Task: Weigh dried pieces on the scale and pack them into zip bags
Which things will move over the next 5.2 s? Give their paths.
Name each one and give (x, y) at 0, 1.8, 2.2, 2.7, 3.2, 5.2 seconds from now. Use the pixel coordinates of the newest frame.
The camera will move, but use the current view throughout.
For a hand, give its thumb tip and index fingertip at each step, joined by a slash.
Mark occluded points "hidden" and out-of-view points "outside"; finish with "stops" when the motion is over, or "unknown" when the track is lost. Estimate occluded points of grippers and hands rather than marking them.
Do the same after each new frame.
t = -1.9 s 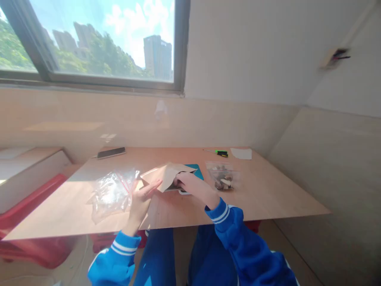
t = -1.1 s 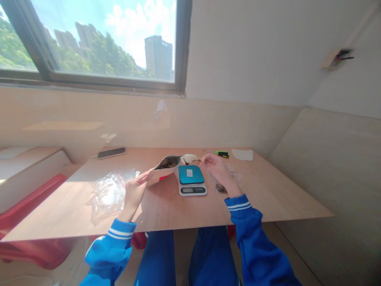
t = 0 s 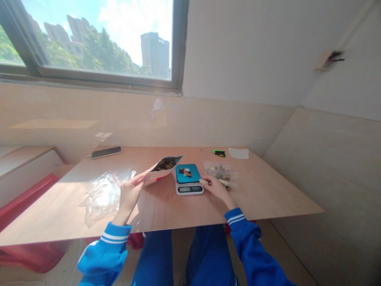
left hand: (146, 179)/(148, 172) (152, 188)/(156, 179) (148, 182)/(152, 174) (145, 174)/(146, 169) (145, 177)/(146, 172) (148, 184)/(153, 177)
right hand: (202, 181)/(201, 179) (167, 180)/(163, 181) (176, 169)/(170, 168) (185, 175)/(182, 173) (187, 172)/(184, 171) unknown

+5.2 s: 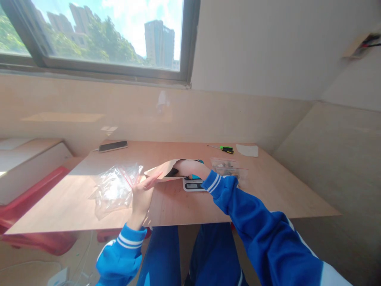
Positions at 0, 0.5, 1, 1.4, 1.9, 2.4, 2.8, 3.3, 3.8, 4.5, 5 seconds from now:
brown paper pouch with red label: (164, 171) (165, 170) (168, 166) (169, 167) (169, 166) (169, 166) (163, 160) (159, 155) stops
small bunch of dark dried pieces: hidden hidden (204, 155) (200, 170) (203, 165) (202, 162) (194, 159) (195, 158) (216, 189) (218, 194) (218, 192)
left hand: (156, 180)/(161, 173) (155, 177)/(158, 171) (153, 172)/(154, 167) (153, 173)/(154, 168) (153, 173)/(154, 168) (152, 173)/(153, 167) (148, 165)/(148, 161) (149, 159)/(147, 154) (133, 183)/(134, 178) (124, 192)/(126, 187) (124, 194)/(128, 190)

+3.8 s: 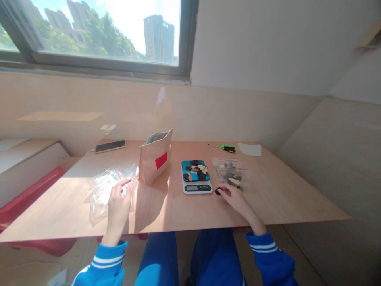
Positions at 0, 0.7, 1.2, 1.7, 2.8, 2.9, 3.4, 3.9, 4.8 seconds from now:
clear zip bag with red seal: hidden hidden (118, 190) (118, 190) (156, 200) (166, 201) (165, 176) (174, 189) (173, 192)
left hand: (129, 187)/(131, 180) (121, 195)/(123, 189) (120, 198)/(125, 192) (121, 196)/(123, 194) (166, 218)/(161, 200) (166, 217)/(166, 201) (159, 186)/(158, 183) (165, 186)/(163, 190) (164, 189)/(161, 195)
right hand: (219, 189)/(215, 188) (220, 191)/(215, 190) (189, 168)/(188, 168) (215, 182)/(213, 185) (170, 209)/(169, 212) (169, 208)/(172, 212) (196, 178)/(192, 173) (198, 176)/(195, 167) (200, 166)/(198, 164)

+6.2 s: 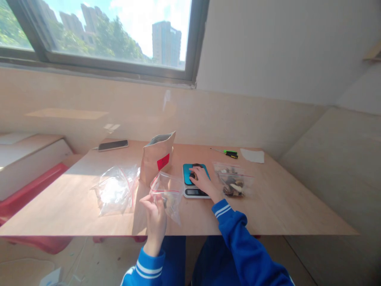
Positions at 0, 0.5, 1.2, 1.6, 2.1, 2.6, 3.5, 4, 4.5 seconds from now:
clear zip bag with red seal: (167, 198) (167, 197) (171, 198) (163, 198) (164, 198) (175, 197) (161, 201) (180, 216) (183, 215)
bunch of brown and pale dried slices: (166, 203) (166, 203) (168, 200) (161, 197) (162, 197) (169, 196) (159, 209) (176, 223) (177, 219)
left hand: (157, 195)/(154, 198) (156, 194)/(152, 198) (160, 194)/(156, 198) (156, 195)/(149, 199) (155, 196)/(149, 199) (166, 199)/(162, 198) (143, 193)/(144, 194) (154, 199)/(161, 205) (157, 199)/(161, 204)
right hand: (191, 178)/(188, 170) (195, 173)/(193, 171) (182, 171)/(180, 168) (193, 164)/(192, 163) (180, 167)/(177, 160) (180, 197)/(185, 184) (216, 196)/(210, 198) (205, 199)/(201, 199) (208, 198)/(205, 199)

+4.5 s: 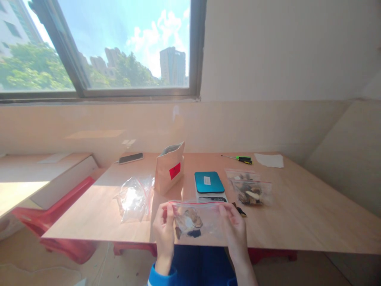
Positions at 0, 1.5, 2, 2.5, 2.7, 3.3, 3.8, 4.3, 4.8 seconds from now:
right hand: (220, 204)/(217, 206) (221, 204)/(214, 204) (222, 209)/(219, 210) (212, 207)/(213, 205) (212, 205)/(210, 207) (211, 208)/(210, 208) (211, 207)/(211, 207) (194, 213)/(192, 212) (198, 212)/(194, 216)

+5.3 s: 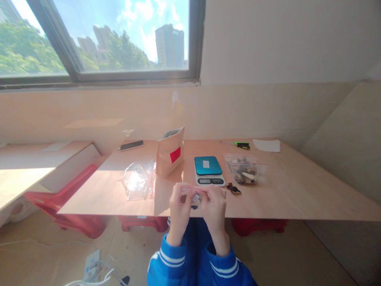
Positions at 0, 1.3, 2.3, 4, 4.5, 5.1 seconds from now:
clear zip bag with red seal: (196, 198) (189, 198) (192, 201) (246, 168) stops
bunch of brown and pale dried slices: (195, 200) (188, 200) (189, 201) (245, 170) stops
small bunch of dark dried pieces: (233, 189) (233, 189) (233, 189) (233, 189) (230, 188) (210, 161)
left hand: (193, 189)/(191, 189) (185, 189)/(183, 192) (178, 191)/(180, 191) (158, 187)/(164, 184) (157, 188)/(162, 187) (156, 187)/(160, 188)
right hand: (201, 187)/(195, 191) (192, 189)/(191, 186) (198, 190)/(194, 193) (257, 151)/(272, 150) (231, 190)/(225, 185) (211, 163)/(207, 160)

